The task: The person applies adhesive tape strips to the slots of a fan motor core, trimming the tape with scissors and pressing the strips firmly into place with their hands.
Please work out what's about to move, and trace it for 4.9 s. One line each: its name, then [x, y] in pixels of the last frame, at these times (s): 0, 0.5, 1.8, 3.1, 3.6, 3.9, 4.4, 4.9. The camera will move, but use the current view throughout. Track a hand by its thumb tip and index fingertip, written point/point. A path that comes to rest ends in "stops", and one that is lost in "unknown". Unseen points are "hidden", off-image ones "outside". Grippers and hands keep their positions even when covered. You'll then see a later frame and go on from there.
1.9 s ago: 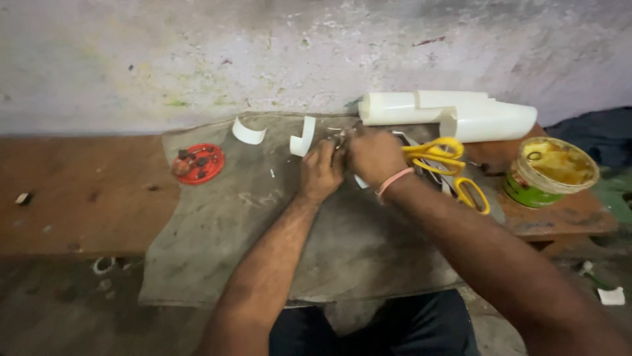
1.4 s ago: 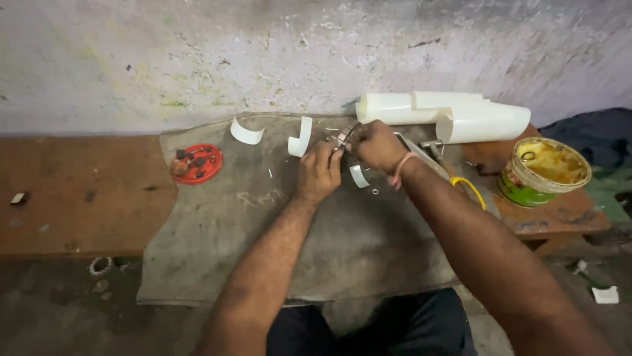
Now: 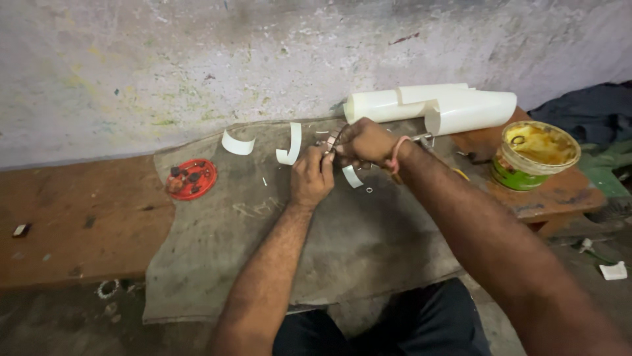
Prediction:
round metal fan motor core: [333, 144] [326, 145] [330, 148] [329, 155] [319, 162] [322, 163] [327, 161] [331, 162]
yellow-handled scissors: [398, 152] [400, 152] [400, 146] [403, 171] [406, 174] [411, 183] [401, 168] [429, 156]
left hand: [329, 154]/[324, 151] [324, 153]/[320, 148] [327, 152]/[323, 148] [319, 145]/[312, 143] [324, 139]/[330, 129] [316, 131]/[329, 128] [322, 132]/[332, 129] [337, 131]/[339, 128]
right hand: [340, 150]/[340, 150] [334, 156]/[330, 143] [340, 153]/[334, 139] [340, 165]/[340, 164] [351, 177]/[350, 168] [361, 182]/[351, 169] [347, 178]/[344, 162] [345, 158]/[347, 162]

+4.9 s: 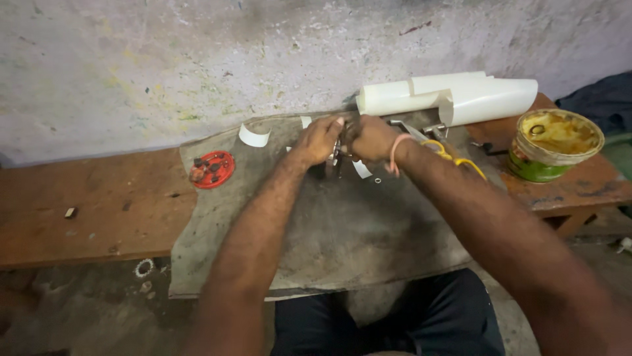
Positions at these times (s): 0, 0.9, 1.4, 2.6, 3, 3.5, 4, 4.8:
round metal fan motor core: [336, 153] [334, 154] [342, 147] [334, 144] stops
yellow-handled scissors: [431, 147] [403, 139] [414, 144] [391, 128] [399, 133] [408, 138] [394, 139] [405, 146]
left hand: [341, 123]/[345, 120] [341, 119]/[344, 115] [344, 172]/[347, 113] [342, 161]/[336, 111] [342, 164]/[340, 112] [338, 159]/[336, 111] [340, 161]/[333, 111] [341, 167]/[333, 108]
right hand: [347, 149]/[350, 153] [349, 154]/[343, 144] [365, 158]/[352, 147] [351, 148]/[341, 131] [349, 145]/[356, 149] [349, 143]/[351, 144] [343, 155]/[341, 145] [359, 145]/[351, 134]

